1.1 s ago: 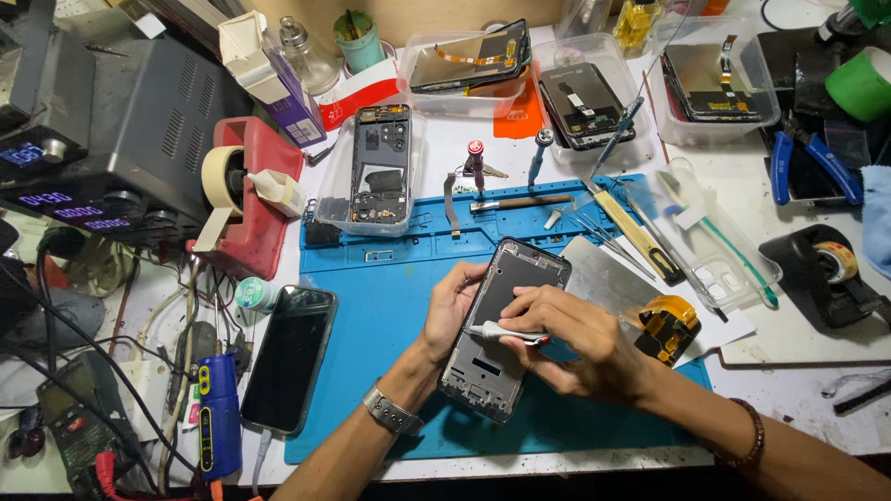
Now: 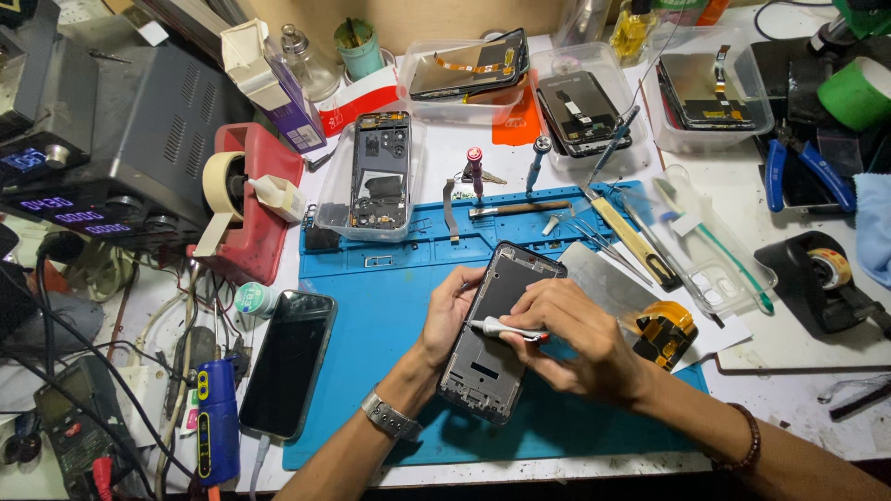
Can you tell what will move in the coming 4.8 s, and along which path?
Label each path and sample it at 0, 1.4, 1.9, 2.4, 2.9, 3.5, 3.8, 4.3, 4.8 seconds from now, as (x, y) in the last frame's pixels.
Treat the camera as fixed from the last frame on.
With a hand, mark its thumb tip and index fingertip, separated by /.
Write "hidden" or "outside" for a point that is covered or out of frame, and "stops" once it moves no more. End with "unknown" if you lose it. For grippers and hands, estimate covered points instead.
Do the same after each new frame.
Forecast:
white glue tube: (510, 331) (510, 329) (519, 313) (514, 318) (512, 324) (511, 327) (506, 332) (515, 313) (517, 314)
right hand: (509, 341)/(511, 336) (514, 338)/(513, 333) (518, 325)/(519, 322) (516, 332)/(516, 327) (516, 335)/(517, 332) (513, 337)/(515, 335) (509, 342)/(510, 339) (516, 327)/(516, 321) (516, 328)/(516, 322)

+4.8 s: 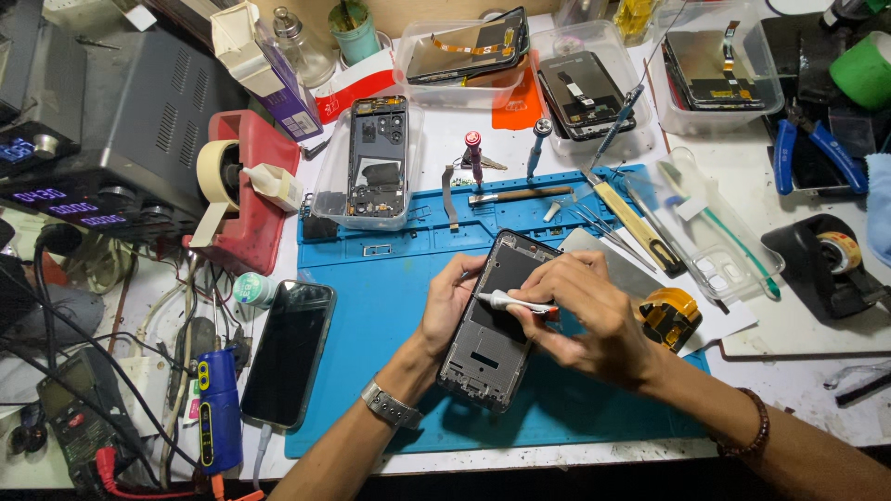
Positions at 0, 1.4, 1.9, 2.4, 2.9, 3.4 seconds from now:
left hand: (481, 274)/(515, 284) (487, 244)/(542, 243) (493, 250)/(539, 262) (496, 240)/(543, 253) stops

